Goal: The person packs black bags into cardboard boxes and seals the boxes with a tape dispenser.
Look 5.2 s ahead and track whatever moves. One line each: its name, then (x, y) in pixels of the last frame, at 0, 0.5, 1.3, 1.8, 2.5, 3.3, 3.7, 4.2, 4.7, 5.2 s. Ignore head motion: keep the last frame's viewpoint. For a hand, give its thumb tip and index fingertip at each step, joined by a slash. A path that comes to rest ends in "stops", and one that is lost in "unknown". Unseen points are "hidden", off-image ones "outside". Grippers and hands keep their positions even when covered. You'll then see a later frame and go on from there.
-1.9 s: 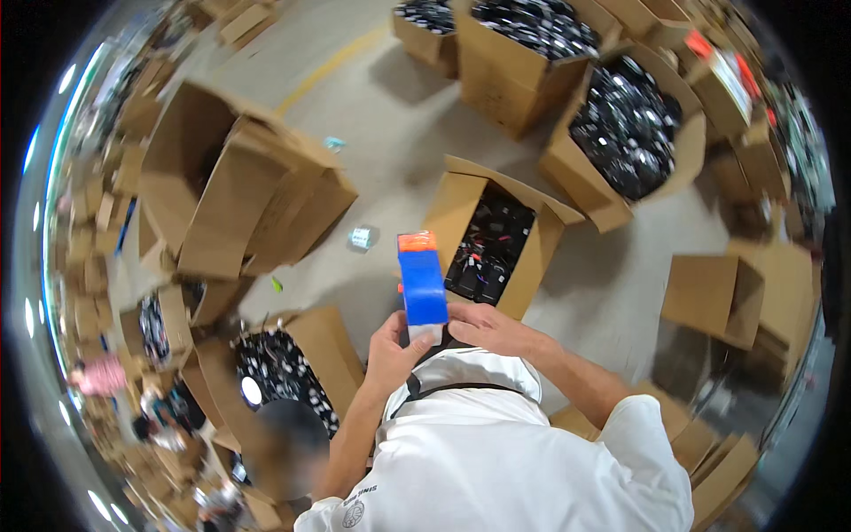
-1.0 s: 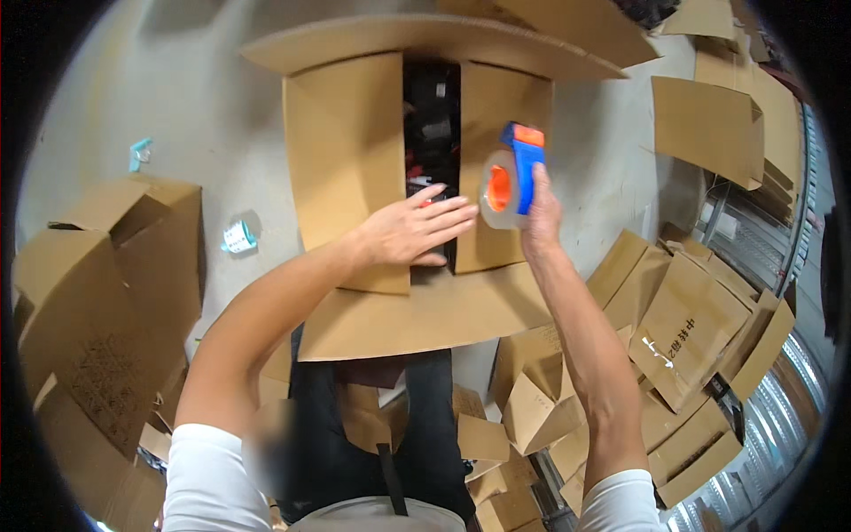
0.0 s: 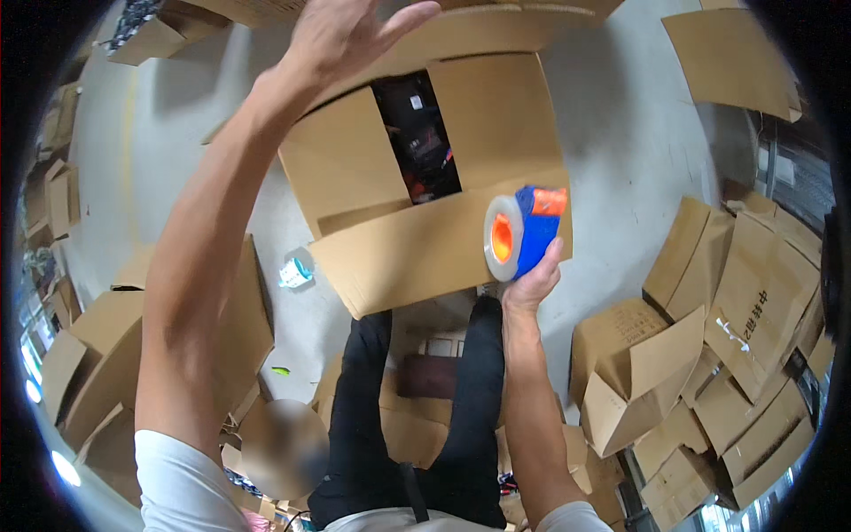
blue and orange tape dispenser with clear tape roll: (521, 234) (517, 222) (440, 199) (464, 199) (514, 204) (554, 286) (614, 515) hidden hidden hidden
labelled cardboard box of black items: (419, 160) (436, 178) (398, 152) (383, 153) (413, 174) (425, 201) stops
left hand: outside (433, 215)/(428, 174) (421, 134)/(423, 147) (432, 146)/(453, 175) (465, 204)/(461, 172) (479, 305)/(479, 246) outside/(546, 501) unknown
right hand: (561, 239)/(530, 226) (560, 224)/(530, 213) (470, 198)/(476, 212) (504, 196)/(488, 210) (569, 198)/(537, 186) (591, 273)/(594, 249) (689, 490)/(631, 465) unknown

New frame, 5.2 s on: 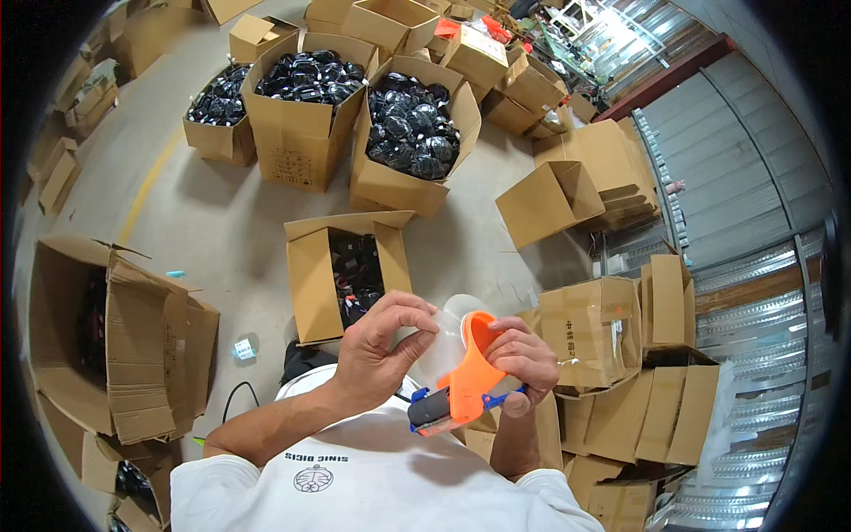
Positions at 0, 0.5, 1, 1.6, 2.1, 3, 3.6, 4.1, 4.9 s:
blue and orange tape dispenser with clear tape roll: (460, 368) (452, 367) (442, 364) (444, 355) (444, 356) (435, 353) (447, 350) stops
left hand: (428, 339)/(434, 333) (423, 337)/(435, 325) (414, 333)/(420, 324) (419, 325)/(422, 313) (418, 331)/(420, 324) (409, 323)/(410, 315) (415, 326)/(418, 310) (425, 336)/(427, 315) (427, 330)/(423, 319)
right hand: (508, 407)/(493, 368) (500, 410)/(488, 370) (489, 404)/(479, 365) (489, 397)/(479, 359) (489, 396)/(480, 359) (477, 395)/(475, 358) (482, 389)/(478, 356) (487, 385)/(479, 356) (484, 380)/(481, 353)

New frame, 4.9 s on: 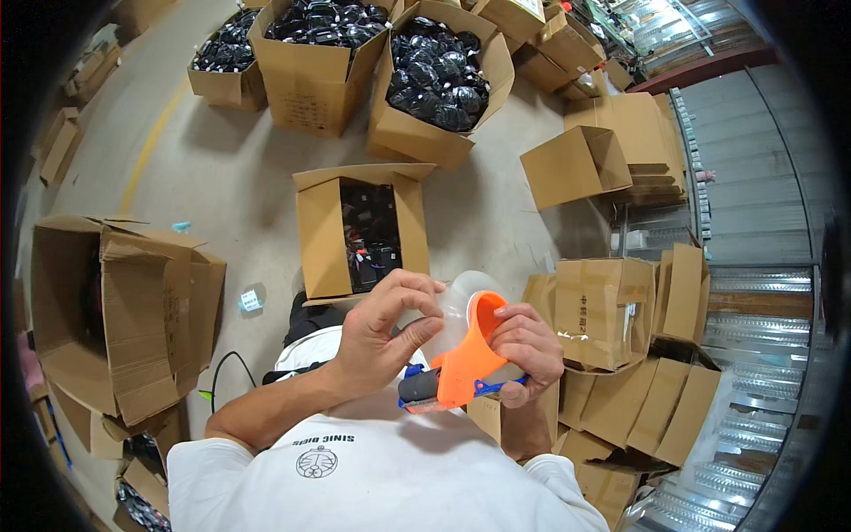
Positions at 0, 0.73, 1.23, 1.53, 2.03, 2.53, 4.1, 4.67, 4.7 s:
blue and orange tape dispenser with clear tape roll: (461, 344) (461, 349) (460, 353) (457, 356) (455, 357) (455, 340) (451, 358) (452, 359) (458, 357)
left hand: (441, 327)/(438, 315) (437, 329)/(433, 321) (438, 336)/(439, 319) (434, 339)/(436, 324) (432, 340)/(430, 330) (427, 328)/(429, 298) (401, 345)/(420, 324) (401, 351)/(407, 342) (402, 349)/(407, 341)

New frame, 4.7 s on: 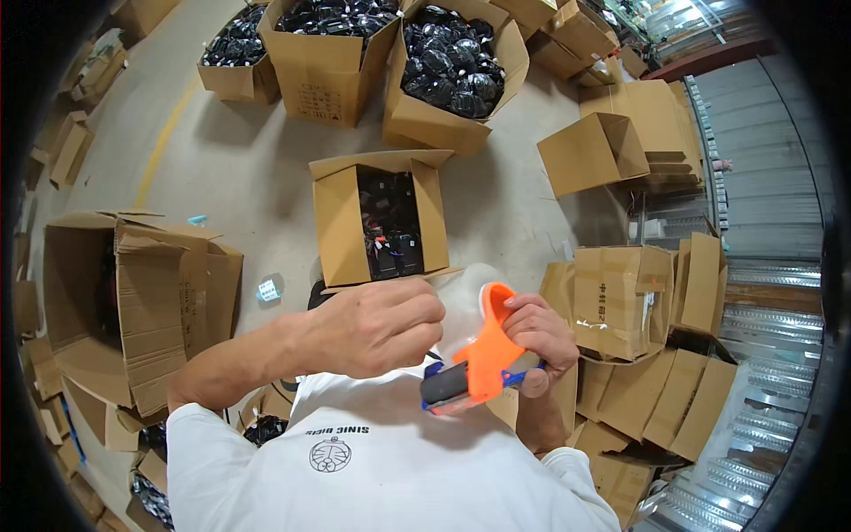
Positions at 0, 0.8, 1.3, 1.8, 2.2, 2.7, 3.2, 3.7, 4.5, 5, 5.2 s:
blue and orange tape dispenser with clear tape roll: (481, 342) (467, 351) (459, 352) (484, 327) (475, 341) (476, 344) (487, 346) (479, 343) (470, 350) (490, 310) (509, 323)
left hand: (423, 334)/(429, 325) (417, 335)/(429, 319) (411, 335)/(417, 329) (397, 353)/(401, 349) (432, 316)/(451, 293) (432, 323)/(447, 311) (443, 327)/(464, 306) (436, 324)/(451, 311) (424, 328)/(429, 318) (402, 363)/(406, 358) (416, 302)/(419, 287)
right hand: (523, 386)/(510, 347) (517, 395)/(503, 351) (494, 388)/(493, 353) (529, 358)/(512, 338) (536, 365)/(510, 338) (532, 372)/(510, 343) (549, 370)/(514, 341) (540, 369)/(510, 341) (525, 368)/(503, 343) (557, 318)/(511, 308) (571, 317)/(520, 316)

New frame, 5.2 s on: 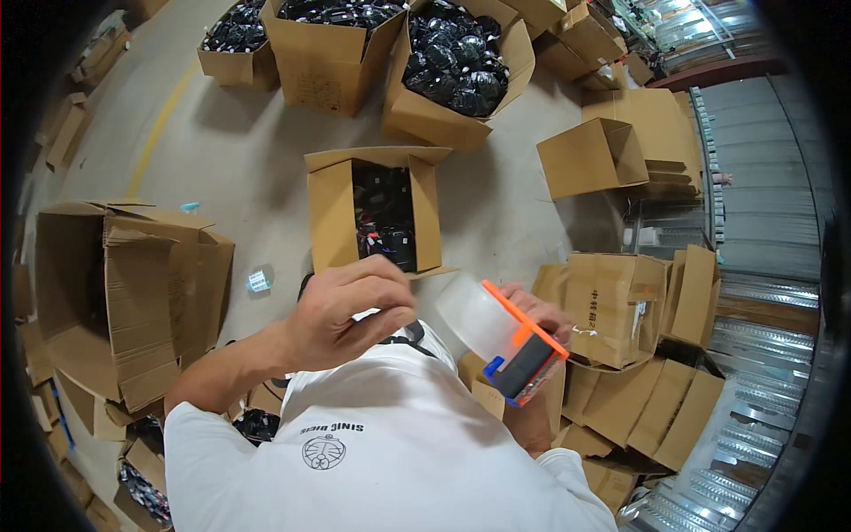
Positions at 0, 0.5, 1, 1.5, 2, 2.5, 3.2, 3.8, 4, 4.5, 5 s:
blue and orange tape dispenser with clear tape roll: (503, 338) (504, 345) (504, 357) (474, 354) (463, 346) (458, 340) (452, 338) (457, 336) (459, 328) (466, 334) (472, 350)
left hand: (410, 318)/(414, 303) (453, 337)/(465, 273) (461, 363)/(465, 297) (431, 323)/(434, 306) (423, 317)/(422, 315) (421, 303)/(424, 291) (415, 291)/(416, 293) (427, 291)/(427, 290) (428, 285)/(429, 283) (432, 287)/(433, 285) (443, 314)/(445, 302)
right hand: (566, 336)/(514, 330) (565, 339)/(506, 343) (575, 371)/(518, 350) (538, 409)/(512, 356) (498, 403)/(502, 358) (473, 391)/(494, 357) (465, 390)/(488, 358) (470, 396)/(495, 361) (467, 391)/(492, 353) (472, 395)/(495, 352) (466, 421)/(502, 364)

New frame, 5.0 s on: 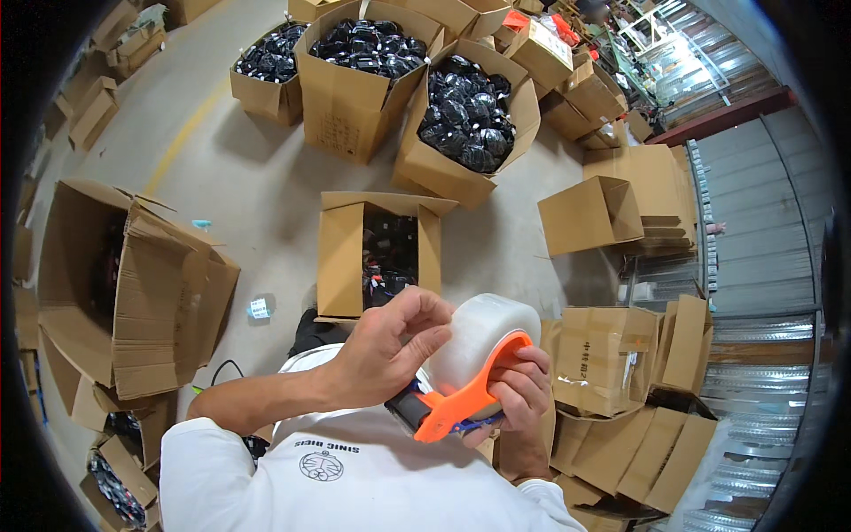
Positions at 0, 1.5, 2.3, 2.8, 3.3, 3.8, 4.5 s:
blue and orange tape dispenser with clear tape roll: (469, 368) (458, 374) (454, 364) (472, 361) (472, 354) (467, 351) (482, 340)
left hand: (446, 332)/(448, 324) (417, 333)/(419, 325) (412, 325)/(408, 333) (423, 307)/(421, 310) (422, 305)/(419, 303) (395, 283)/(394, 291) (370, 297)/(377, 297)
right hand: (461, 436)/(495, 386) (446, 441)/(494, 399) (443, 426)/(489, 389) (519, 416)/(501, 369) (524, 394)/(500, 365) (517, 393)/(492, 361) (537, 362)/(497, 325)

